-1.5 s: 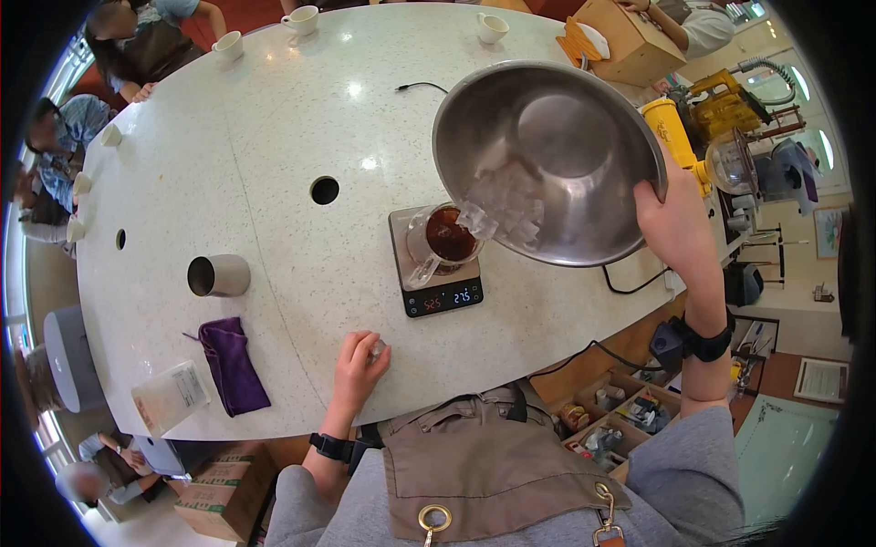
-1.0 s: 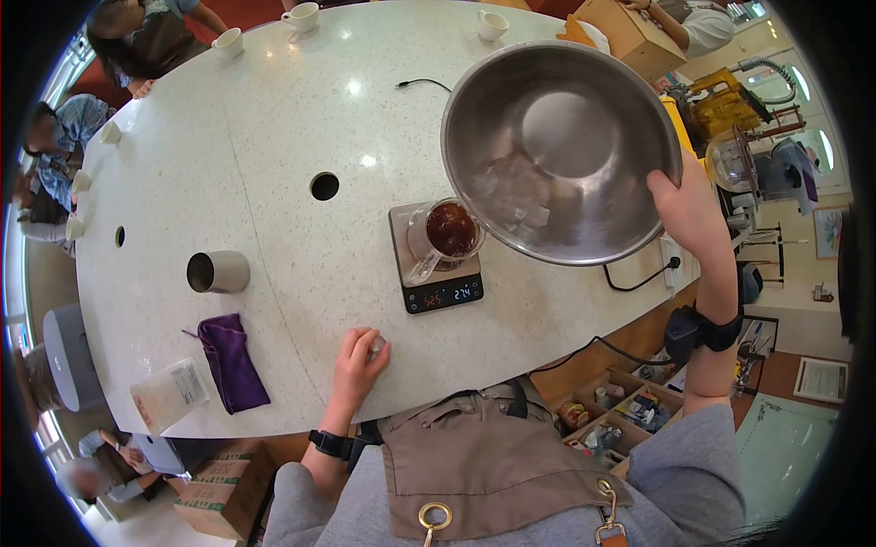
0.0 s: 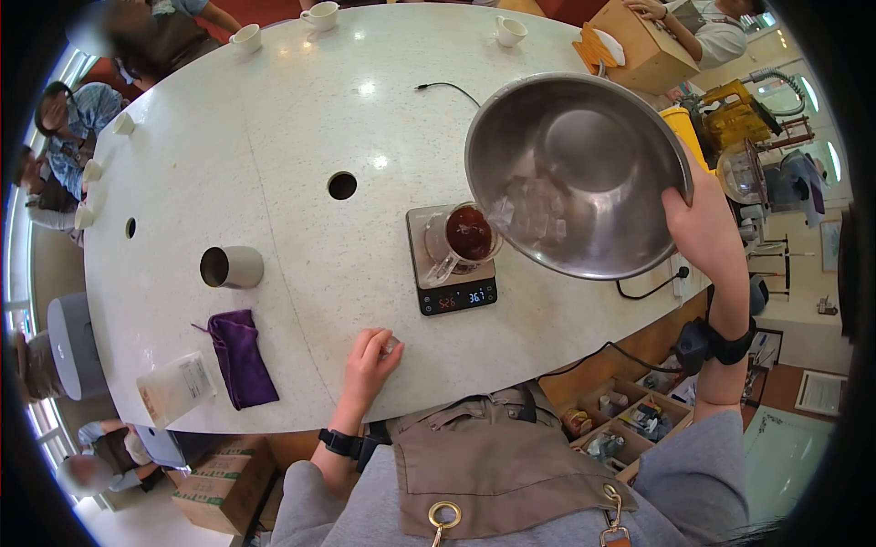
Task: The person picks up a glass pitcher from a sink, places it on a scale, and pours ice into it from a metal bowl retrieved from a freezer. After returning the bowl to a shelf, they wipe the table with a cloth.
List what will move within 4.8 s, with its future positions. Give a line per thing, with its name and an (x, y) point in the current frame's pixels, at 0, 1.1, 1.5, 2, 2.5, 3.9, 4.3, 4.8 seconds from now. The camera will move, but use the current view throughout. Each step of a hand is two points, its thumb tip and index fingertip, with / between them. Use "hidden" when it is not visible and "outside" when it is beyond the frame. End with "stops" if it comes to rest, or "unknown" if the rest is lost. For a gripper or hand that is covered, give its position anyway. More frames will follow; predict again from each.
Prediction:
stainless steel mixing bowl: (579, 175) (568, 164) (567, 167) (559, 158) stops
right hand: (676, 187)/(663, 132) (663, 176)/(650, 123) (663, 173)/(650, 121) (656, 168)/(638, 113) (656, 170)/(638, 113) (659, 162)/(639, 105) (660, 173)/(642, 112) (658, 173)/(638, 109)

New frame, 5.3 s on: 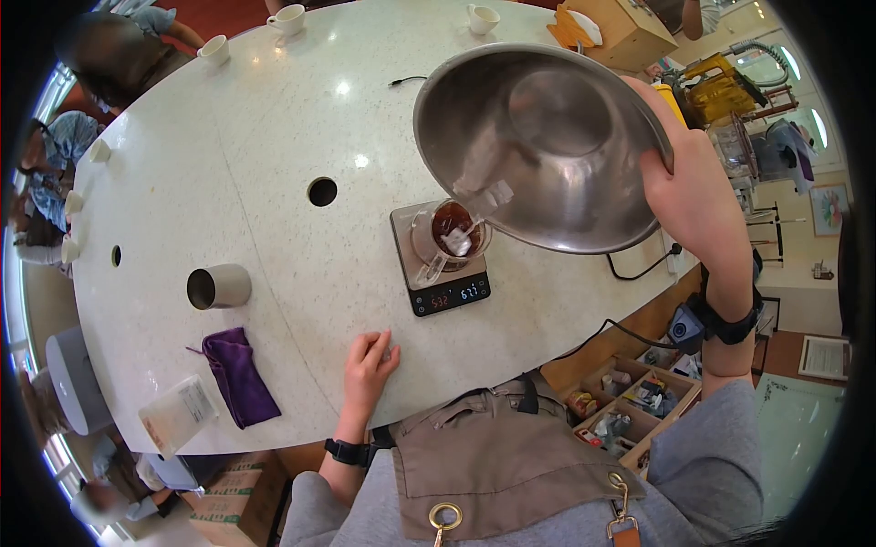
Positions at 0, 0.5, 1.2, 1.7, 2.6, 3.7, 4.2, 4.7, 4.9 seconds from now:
stainless steel mixing bowl: (543, 148) (544, 152) (533, 156) (592, 141) (637, 383) (693, 347) (720, 293) (736, 284) (743, 285)
left hand: (394, 350)/(388, 336) (394, 348)/(388, 335) (391, 346)/(388, 337) (391, 347)/(387, 338) (532, 397)/(530, 392) (736, 202)/(750, 186) (725, 277)/(725, 278) (694, 261)/(692, 260) (694, 248)/(692, 245)
right hand: (652, 152)/(627, 88) (655, 155)/(630, 90) (647, 165)/(623, 91) (692, 154)/(676, 115) (644, 421)/(644, 416) (691, 366)/(686, 362) (725, 309)/(721, 309) (739, 294)/(737, 295) (744, 295)/(743, 295)

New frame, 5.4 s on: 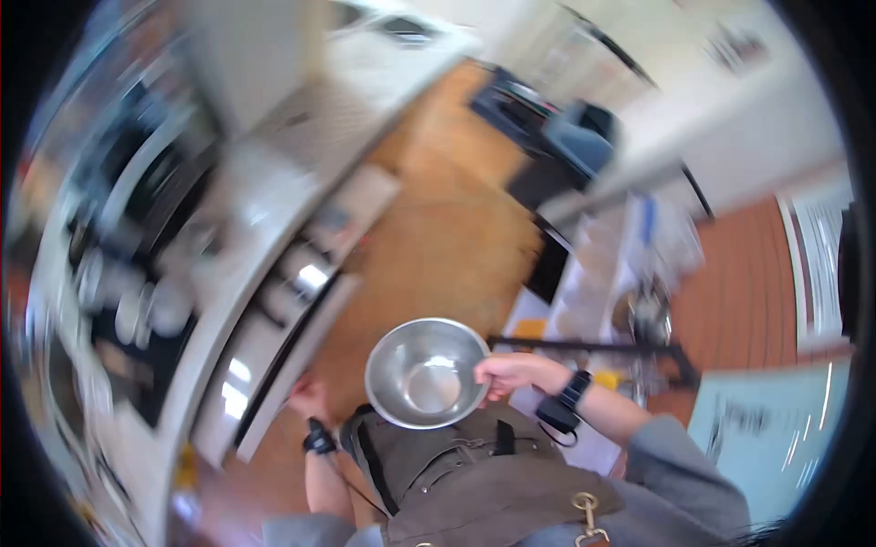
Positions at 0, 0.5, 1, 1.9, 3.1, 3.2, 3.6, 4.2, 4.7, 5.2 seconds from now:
stainless steel mixing bowl: (428, 373) (300, 386) (266, 305) (258, 339) (287, 338) (298, 344) (368, 374) (370, 361) (254, 509) outside
glass-paneled freezer door: (297, 366) (320, 379) (345, 355) (343, 358) (340, 363) (334, 372) (322, 372) (281, 354) hidden hidden
left hand: (296, 381)/(294, 379) (352, 394)/(346, 386) (376, 398)/(373, 392) (366, 403)/(360, 396) (375, 401)/(374, 395) (361, 406)/(361, 401) (364, 404)/(360, 398) (309, 375)/(300, 362) (310, 504)/(307, 492) outside
right hand: (480, 383)/(475, 399) (329, 385)/(333, 388) (286, 306)/(287, 304) (260, 327)/(243, 321) (307, 331)/(308, 328) (321, 341)/(323, 341) (400, 363)/(394, 363) (419, 333)/(423, 336) (278, 502)/(284, 501) outside

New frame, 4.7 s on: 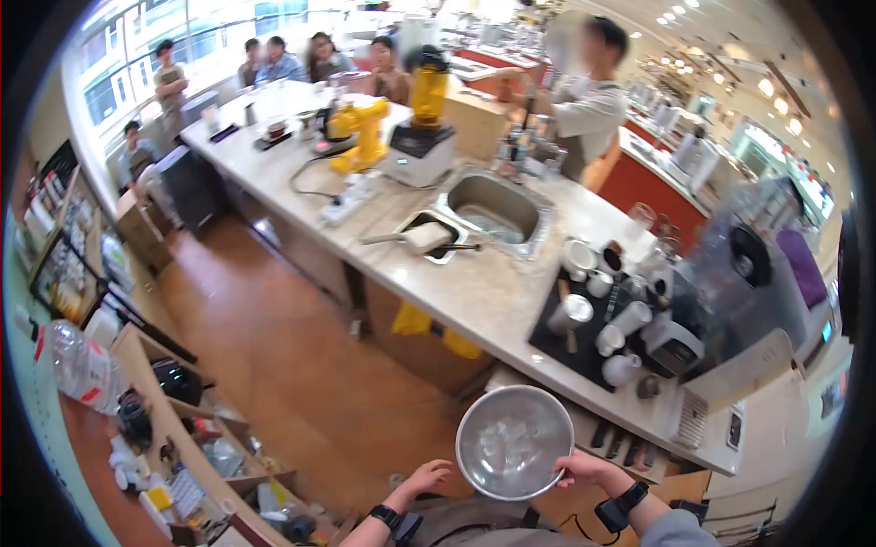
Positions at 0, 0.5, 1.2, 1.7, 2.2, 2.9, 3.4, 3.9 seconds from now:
stainless steel mixing bowl: (515, 442) (294, 339) (243, 168) (285, 92) (299, 93) stops
left hand: (448, 472)/(452, 468) (242, 382)/(245, 377) (210, 173)/(214, 167) (226, 140)/(230, 134) stops
right hand: (552, 469)/(550, 473) (323, 352)/(320, 359) (247, 167)/(248, 172) (271, 98)/(278, 100) (288, 98)/(297, 97) (286, 97)/(296, 95) (288, 94)/(296, 94) (286, 89)/(293, 88)

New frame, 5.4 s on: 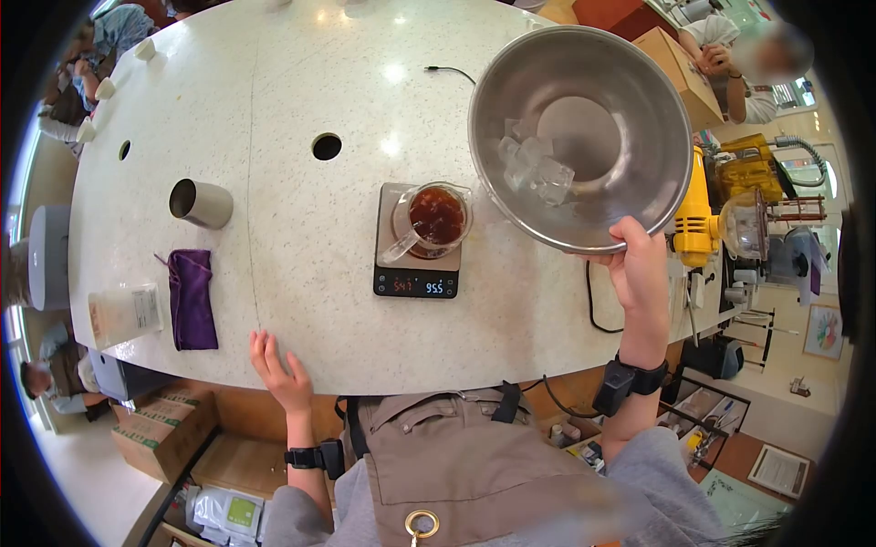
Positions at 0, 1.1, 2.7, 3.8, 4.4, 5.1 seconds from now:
stainless steel mixing bowl: (580, 139) (607, 193) (590, 177) (589, 159) (582, 143) (592, 416)
right hand: (616, 229)/(614, 204) (634, 279)/(631, 269) (624, 265)/(625, 249) (619, 255)/(617, 234) (619, 240)/(620, 215) (609, 454)/(606, 437)

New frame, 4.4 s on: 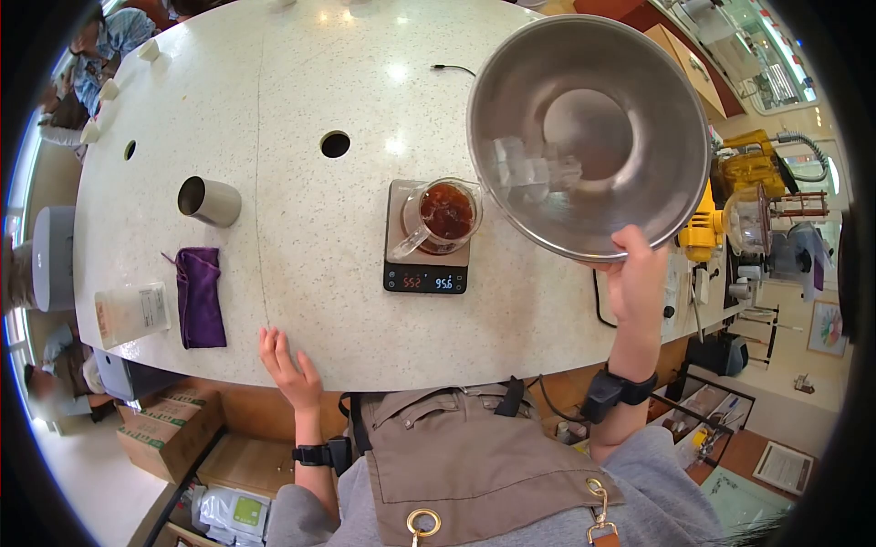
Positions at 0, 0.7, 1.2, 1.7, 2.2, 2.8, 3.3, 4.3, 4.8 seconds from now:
stainless steel mixing bowl: (589, 138) (600, 411) (643, 467) (666, 433) (714, 386) (720, 368) (703, 344) (736, 361) (739, 395)
glass-paneled freezer door: hidden hidden (674, 317) (674, 317) (674, 317) (686, 322) (670, 342) (700, 326) (744, 335)
left hand: (297, 354)/(283, 334) (508, 409)/(512, 402) (576, 404)/(571, 398) (657, 381)/(655, 381) (691, 331)/(692, 335) (693, 324)/(696, 321) (669, 360)/(671, 356) (693, 331)/(690, 328) (732, 355)/(732, 354)
right hand: (626, 233)/(626, 208) (617, 448)/(614, 432) (630, 493)/(630, 482) (662, 452)/(660, 447) (713, 404)/(710, 399) (726, 380)/(722, 374) (711, 349)/(705, 352) (739, 375)/(736, 375) (738, 404)/(736, 401)

